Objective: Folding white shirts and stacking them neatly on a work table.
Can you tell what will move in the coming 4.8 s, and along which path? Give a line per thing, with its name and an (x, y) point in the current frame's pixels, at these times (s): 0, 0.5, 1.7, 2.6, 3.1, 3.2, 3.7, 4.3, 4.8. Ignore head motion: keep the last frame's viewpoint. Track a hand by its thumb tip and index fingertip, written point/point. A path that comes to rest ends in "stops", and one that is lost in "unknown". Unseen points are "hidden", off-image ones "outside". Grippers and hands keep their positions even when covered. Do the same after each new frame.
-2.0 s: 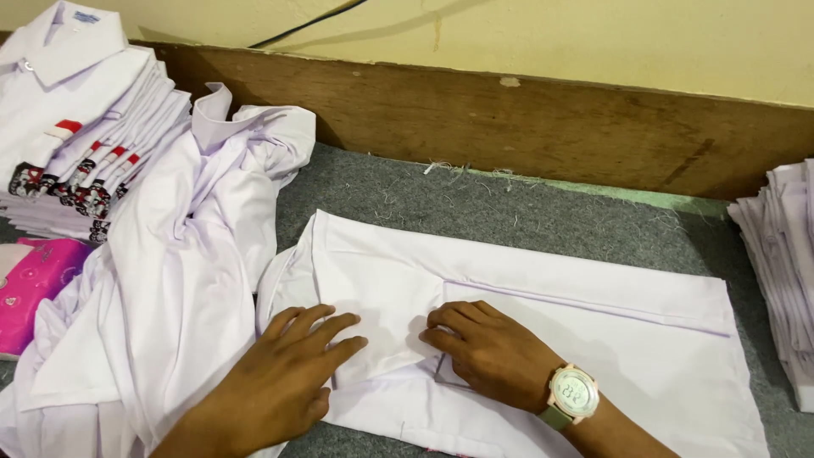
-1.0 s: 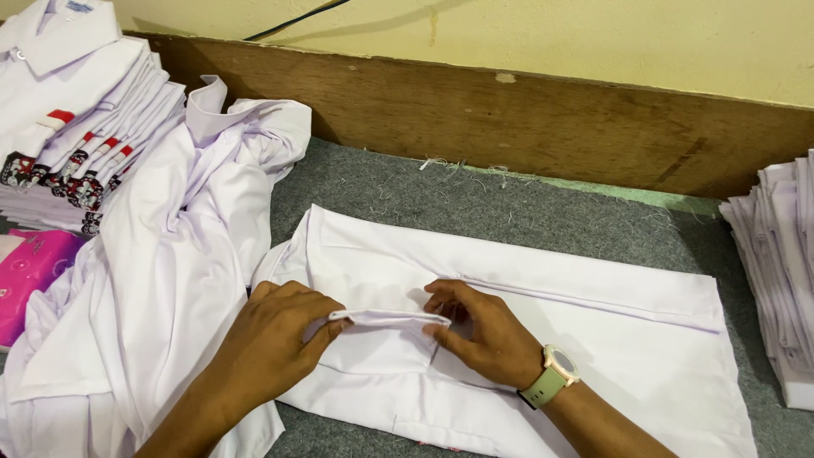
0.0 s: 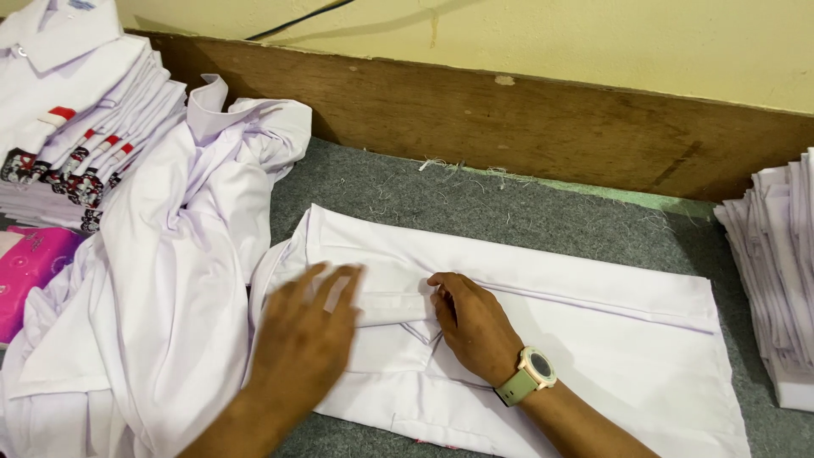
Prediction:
white shirt: (496, 346) (498, 350) (495, 346) (482, 342) (473, 341) (470, 340) (466, 341) (466, 339) (472, 346)
left hand: (356, 310)/(361, 268) (361, 310)/(351, 272) (319, 204)/(320, 211) (312, 208)/(313, 205) (313, 208)/(313, 210) (314, 208)/(314, 209) (409, 219)/(407, 187) (333, 183)/(337, 176) (447, 239)/(437, 207)
right hand: (440, 298)/(429, 283) (430, 323)/(417, 303) (414, 346)/(407, 297) (466, 212)/(484, 239) (661, 227)/(683, 279) (659, 230)/(681, 270) (578, 264)/(587, 242) (629, 271)/(656, 251) (638, 267)/(671, 239)

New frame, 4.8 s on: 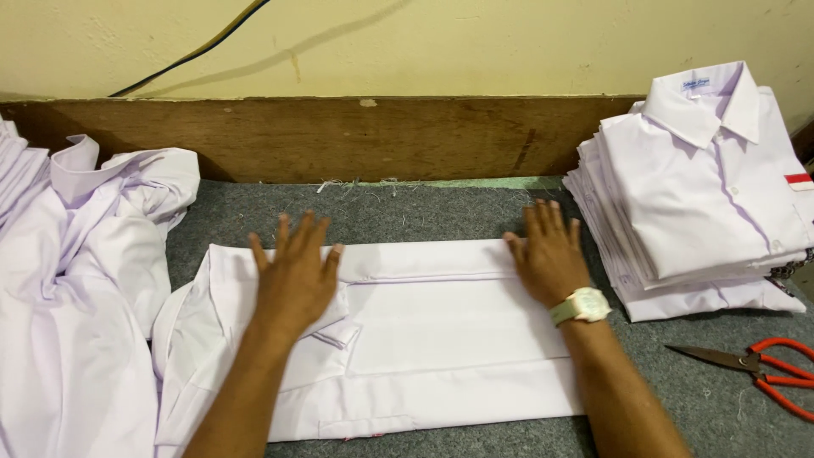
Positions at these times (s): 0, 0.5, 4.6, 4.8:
white shirt: (384, 338) (384, 335) (361, 328) (361, 328)
left hand: (339, 247)/(328, 221) (356, 258)/(334, 239) unknown
right hand: (505, 237)/(526, 209) (450, 272)/(451, 235) (438, 284)/(439, 245) (440, 285)/(441, 246)

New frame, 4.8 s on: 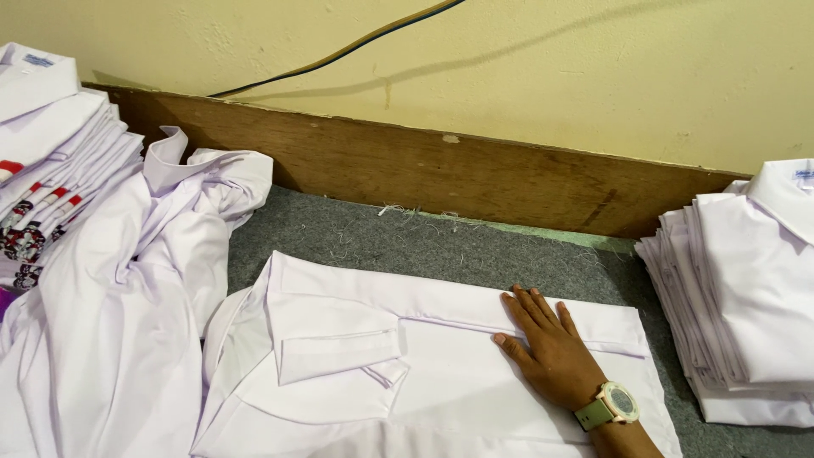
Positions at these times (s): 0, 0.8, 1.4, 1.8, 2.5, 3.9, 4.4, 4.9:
white shirt: (440, 374) (440, 374) (440, 374) (440, 374) (426, 388) stops
left hand: outside (317, 221)/(318, 207) (266, 219)/(267, 214) (403, 238)/(416, 232) (263, 295)/(261, 264) (192, 298)/(186, 274) (220, 361)/(219, 317) (290, 322)/(268, 275)
right hand: (499, 338)/(502, 296) (564, 309)/(581, 291) (574, 309)/(594, 293) (573, 316)/(590, 291) stops

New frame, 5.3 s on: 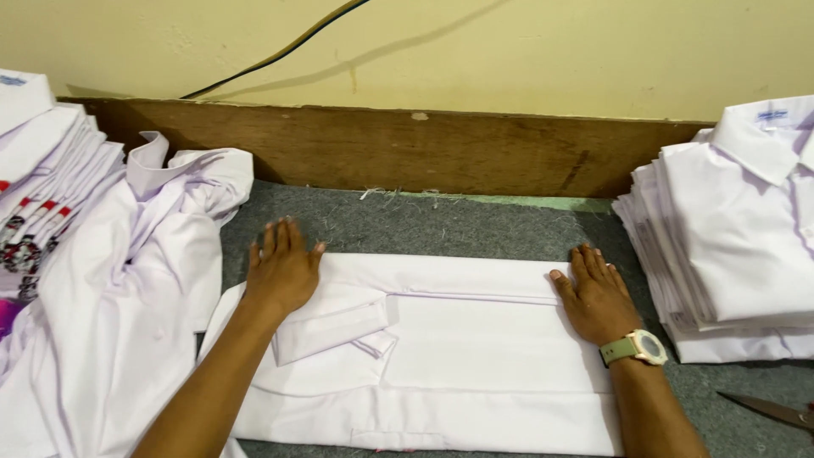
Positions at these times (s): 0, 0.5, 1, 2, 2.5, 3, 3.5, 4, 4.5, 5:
white shirt: (420, 352) (416, 352) (426, 349) (444, 350) (442, 351) (447, 351) (429, 343) (442, 316) (446, 319) (434, 319)
left hand: (323, 243)/(293, 224) (320, 243)/(292, 231) (396, 230)/(374, 205) (296, 331)/(297, 335) (280, 344)/(279, 336) (285, 280)/(274, 260) (260, 248)/(262, 254) (303, 172)/(301, 180) (316, 192)/(310, 190) (584, 457)/(592, 412)
right hand: (553, 272)/(574, 253) (561, 269)/(586, 251) (521, 269)/(541, 242) (376, 313)/(372, 297) (378, 314)/(380, 299) (352, 334)/(353, 295) (522, 263)/(523, 255) (591, 269)/(604, 267) (631, 281)/(644, 275) (637, 298)/(648, 283)

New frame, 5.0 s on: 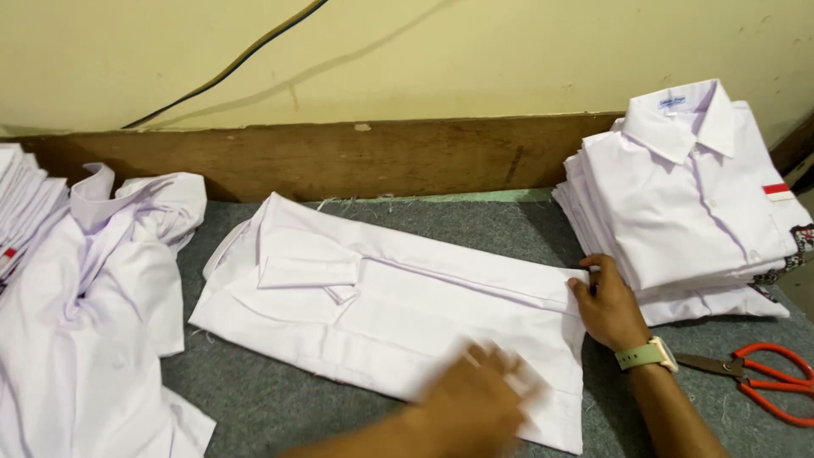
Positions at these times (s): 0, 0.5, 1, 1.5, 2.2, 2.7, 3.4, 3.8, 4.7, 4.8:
white shirt: (397, 321) (402, 319) (394, 317) (388, 309) (372, 306) stops
left hand: (530, 431)/(536, 389) (589, 446)/(588, 429) (556, 454)/(581, 438) (532, 419)/(545, 420) (486, 416)/(476, 376) (477, 406)/(478, 368) (507, 277)/(479, 261) (503, 288)/(490, 263) (510, 444)/(497, 376) (510, 431)/(480, 363)
right hand: (573, 280)/(582, 265) (591, 273)/(597, 256) (575, 262)/(583, 252) (577, 252)/(580, 239) (524, 226)/(527, 225) (526, 230)/(524, 250) (495, 230)/(503, 259) (509, 225)/(510, 250) (510, 229)/(531, 254) (511, 229)/(530, 256)

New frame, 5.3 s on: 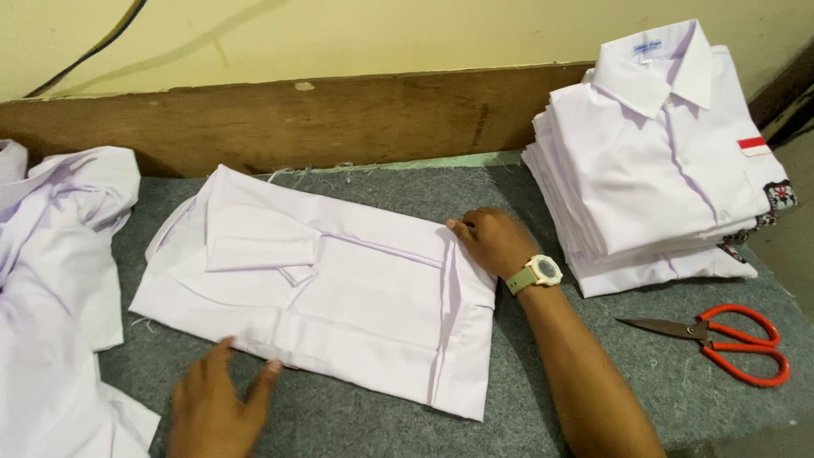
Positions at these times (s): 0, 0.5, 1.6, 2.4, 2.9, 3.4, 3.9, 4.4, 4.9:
white shirt: (320, 293) (366, 310) (370, 335) (362, 340) (351, 326) stops
left hand: (274, 369)/(228, 340) (205, 265)/(183, 239) outside outside outside/(282, 456) (294, 425)/(280, 420) outside (381, 430)/(365, 407) (362, 427)/(362, 425)
right hand: (447, 223)/(472, 241) (492, 257)/(499, 284) (513, 388)/(521, 405) (498, 438)/(507, 422) (472, 364)/(477, 345) (445, 333)/(452, 314) (464, 361)/(475, 338) (406, 443)/(399, 418) (409, 427)/(402, 408)

